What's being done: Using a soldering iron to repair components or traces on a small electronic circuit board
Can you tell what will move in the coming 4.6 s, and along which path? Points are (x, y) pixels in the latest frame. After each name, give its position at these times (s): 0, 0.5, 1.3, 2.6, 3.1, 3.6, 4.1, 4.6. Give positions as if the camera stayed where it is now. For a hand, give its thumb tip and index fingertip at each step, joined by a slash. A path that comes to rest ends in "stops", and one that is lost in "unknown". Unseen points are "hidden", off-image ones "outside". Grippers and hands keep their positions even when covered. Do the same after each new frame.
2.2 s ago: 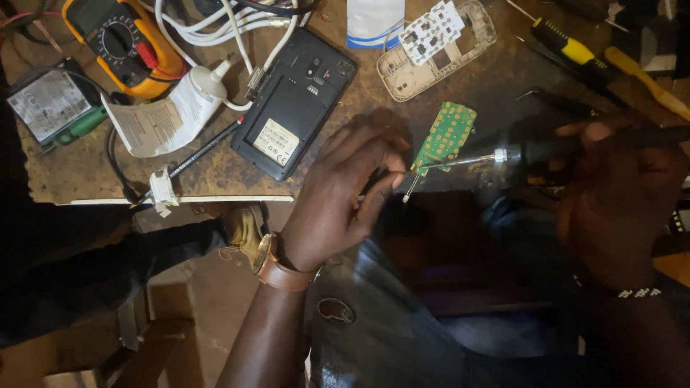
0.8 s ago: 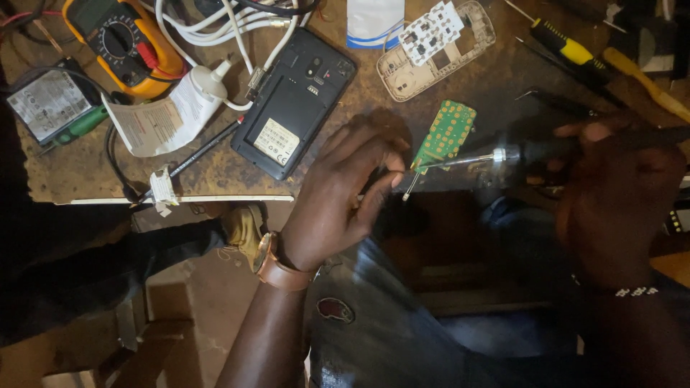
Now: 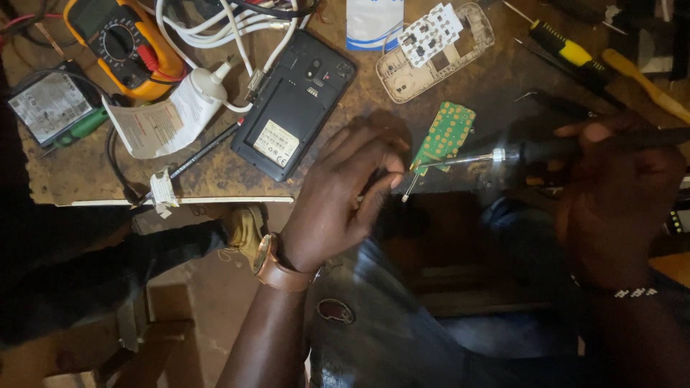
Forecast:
right hand: (585, 124)/(584, 143) (585, 123)/(592, 137) (590, 125)/(585, 145) (585, 124)/(593, 137) (588, 122)/(585, 144) (588, 128)/(593, 143) (592, 132)/(589, 147) (590, 128)/(597, 130)

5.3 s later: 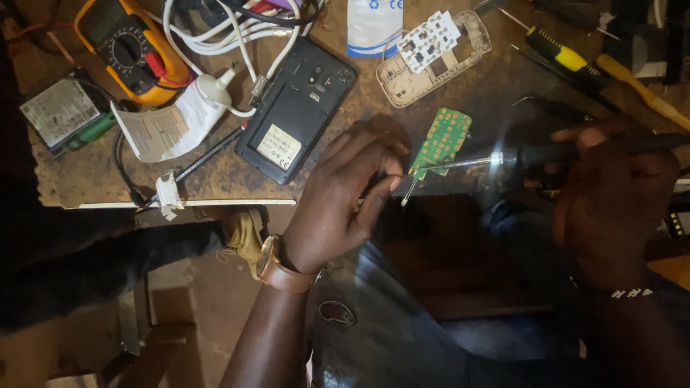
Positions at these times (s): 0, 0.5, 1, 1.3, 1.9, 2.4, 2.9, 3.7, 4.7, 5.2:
right hand: (588, 131)/(585, 146) (580, 131)/(583, 147) (578, 132)/(583, 140) (580, 129)/(592, 128) (579, 137)/(593, 164) (581, 132)/(578, 151) (583, 127)/(580, 158) (579, 132)/(581, 161) (580, 135)/(574, 148) (585, 131)/(581, 148)

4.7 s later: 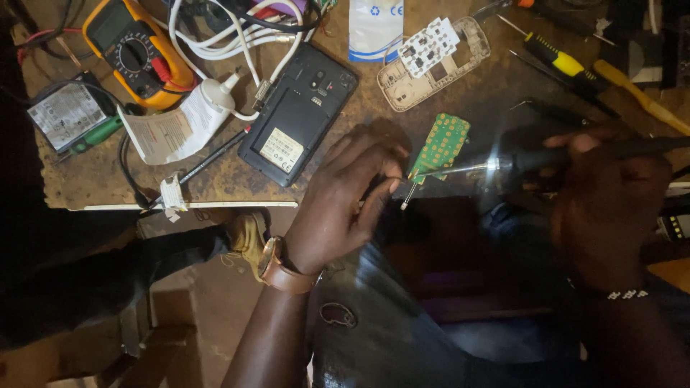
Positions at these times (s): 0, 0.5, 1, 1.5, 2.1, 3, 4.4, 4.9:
soldering iron with black handle: (547, 157) (547, 157) (546, 158) (545, 157) (544, 159) (544, 159) (526, 151) (523, 157)
right hand: (577, 139)/(571, 152) (582, 135)/(578, 152) (575, 140)/(580, 163) (572, 132)/(575, 152) (574, 141)/(576, 150) (570, 142)/(576, 165) (558, 144)/(543, 132) (552, 153)/(536, 142)

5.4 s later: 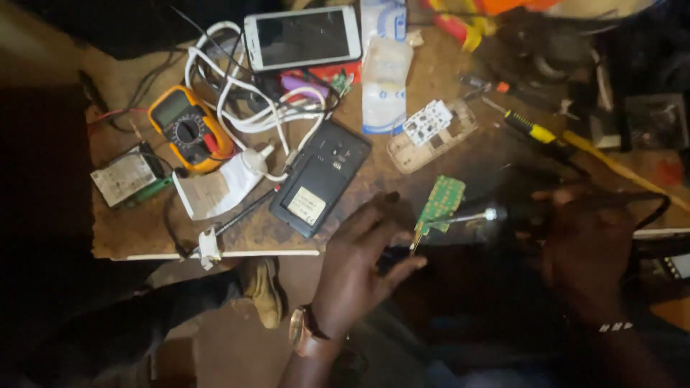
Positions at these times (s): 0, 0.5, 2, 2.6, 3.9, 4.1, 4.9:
soldering iron with black handle: (530, 209) (528, 212) (516, 209) stops
left hand: (426, 256)/(409, 237) (408, 238)/(407, 242) (410, 246)/(404, 251) (415, 249)/(406, 248) (410, 245)/(405, 244) stops
right hand: (555, 187)/(544, 200) (554, 197)/(543, 200) (546, 192)/(521, 196) (549, 189)/(529, 197) (540, 190)/(526, 200) (541, 190)/(523, 206) (544, 189)/(525, 198)

